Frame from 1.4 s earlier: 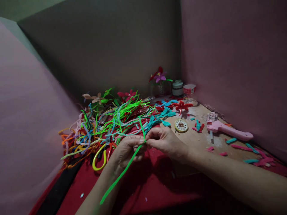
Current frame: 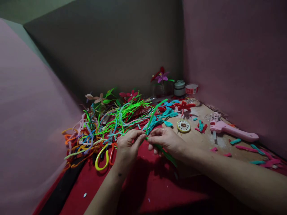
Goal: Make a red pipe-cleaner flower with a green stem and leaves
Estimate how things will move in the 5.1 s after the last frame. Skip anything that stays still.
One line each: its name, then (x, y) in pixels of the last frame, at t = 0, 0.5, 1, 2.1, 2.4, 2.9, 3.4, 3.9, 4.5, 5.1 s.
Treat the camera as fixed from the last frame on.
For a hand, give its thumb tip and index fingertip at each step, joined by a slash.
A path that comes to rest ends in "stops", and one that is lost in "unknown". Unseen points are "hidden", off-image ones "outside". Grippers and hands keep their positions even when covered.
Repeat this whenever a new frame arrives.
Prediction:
green pipe-cleaner leaf: (147, 137) (148, 138) (145, 141) (142, 143) (141, 142) (151, 152) (157, 156) (159, 155) (158, 149) (156, 151)
left hand: (145, 136)/(146, 136) (148, 139)/(148, 140) (140, 135)/(138, 138) (135, 133)/(135, 135) (130, 131)/(131, 132) (147, 140)/(147, 142) (148, 139)/(146, 138) (148, 138)/(148, 141) (146, 134)/(145, 137) (144, 132)/(142, 138)
right hand: (148, 140)/(149, 142) (148, 141)/(150, 147) (150, 151)/(146, 149) (145, 151)/(147, 158) (146, 150)/(146, 161) (149, 141)/(150, 146) (147, 144)/(154, 146) (148, 142)/(152, 145) (147, 146)/(147, 150) (147, 146)/(147, 154)

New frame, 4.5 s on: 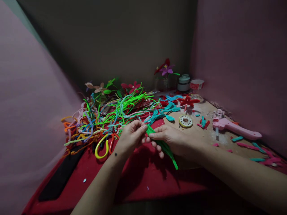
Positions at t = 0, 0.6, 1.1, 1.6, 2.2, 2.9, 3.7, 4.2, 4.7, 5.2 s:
green pipe-cleaner leaf: (160, 142) (158, 143) (157, 145) (153, 139) (153, 141) (154, 140) (152, 138) (148, 134) stops
right hand: (149, 137)/(149, 142) (148, 138)/(149, 146) (148, 141)/(149, 148) (150, 141)/(149, 148) (148, 140)/(147, 147) (148, 137)/(148, 145) (149, 139)/(149, 146) stops

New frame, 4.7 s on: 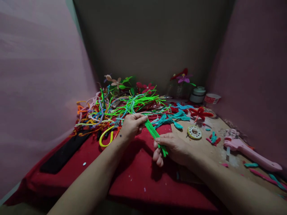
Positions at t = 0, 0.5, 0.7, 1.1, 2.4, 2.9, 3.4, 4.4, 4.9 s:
green pipe-cleaner leaf: (155, 134) (155, 136) (156, 134) (156, 133) (155, 135) (156, 134) (156, 135) (155, 129) (164, 145)
left hand: (149, 117)/(146, 121) (149, 118)/(146, 120) (152, 121)/(151, 123) (159, 129)/(153, 133) (150, 117)/(146, 121) (158, 130)/(158, 132) (160, 132)/(155, 135) (148, 117)/(146, 114) (159, 139)/(160, 142)
right hand: (155, 141)/(155, 148) (156, 141)/(156, 148) (157, 139)/(156, 146) (157, 137)/(156, 145) (155, 139)/(154, 143) (156, 137)/(155, 141) (155, 138)/(153, 142) (158, 134)/(157, 139) (158, 143)/(159, 147)

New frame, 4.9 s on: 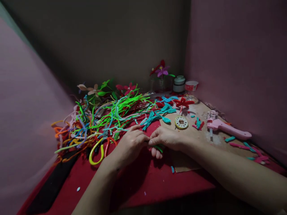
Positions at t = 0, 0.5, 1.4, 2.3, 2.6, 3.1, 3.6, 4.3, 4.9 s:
green pipe-cleaner leaf: (155, 145) (152, 141) (146, 129) (148, 127) (147, 127) (147, 128) (147, 131) (149, 127) (147, 135)
left hand: (148, 141)/(151, 144) (144, 139)/(147, 145) (144, 134)/(144, 134) (143, 131)/(145, 132) (143, 131)/(145, 132) (143, 132)/(146, 133) (145, 133)/(147, 135) (143, 130)/(144, 131) (146, 135)/(149, 136)
right hand: (149, 145)/(151, 149) (149, 137)/(152, 147) (149, 132)/(147, 134) (150, 130)/(149, 132) (151, 130)/(150, 132) (150, 131)/(150, 133) (150, 131)/(150, 134) (147, 131)/(148, 132) (150, 139)/(150, 141)

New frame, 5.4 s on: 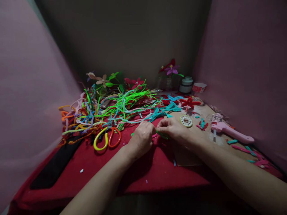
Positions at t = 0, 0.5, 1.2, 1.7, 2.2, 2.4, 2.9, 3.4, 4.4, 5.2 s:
green pipe-cleaner leaf: (158, 133) (159, 134) (153, 130) (151, 119) (149, 123) (150, 124) (151, 126) (150, 126) (150, 128) (153, 128)
left hand: (152, 131)/(155, 136) (156, 132)/(157, 136) (151, 129)/(154, 133) (143, 118)/(142, 111) (157, 125)/(151, 130) (157, 127)/(152, 130) (151, 121)/(149, 123) (146, 117)/(148, 115) (146, 117)/(143, 111) (143, 121)/(143, 121)
right hand: (158, 131)/(160, 134) (160, 133)/(160, 131) (156, 131)/(156, 137) (157, 126)/(159, 130) (154, 131)/(156, 135) (154, 133)/(158, 136) (156, 133)/(159, 138) (156, 134)/(160, 138) (153, 136)/(156, 140) (160, 133)/(164, 137)

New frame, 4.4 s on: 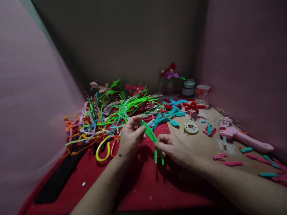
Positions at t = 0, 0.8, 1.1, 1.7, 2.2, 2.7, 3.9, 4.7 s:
green pipe-cleaner leaf: (152, 137) (156, 136) (155, 136) (155, 135) (155, 136) (159, 125) (153, 137) (153, 137)
left hand: (147, 126)/(144, 119) (145, 129)/(145, 129) (143, 127)/(143, 130) (144, 127)/(144, 130) (131, 118)/(131, 121) (147, 130)/(149, 130) (151, 126)/(152, 127) (149, 124)/(148, 128)
right hand: (156, 145)/(159, 150) (163, 143)/(167, 148) (162, 142)/(165, 147) (163, 142)/(165, 147) (163, 142)/(165, 147) (162, 132)/(163, 139) (157, 143)/(164, 150) (156, 143)/(162, 148)

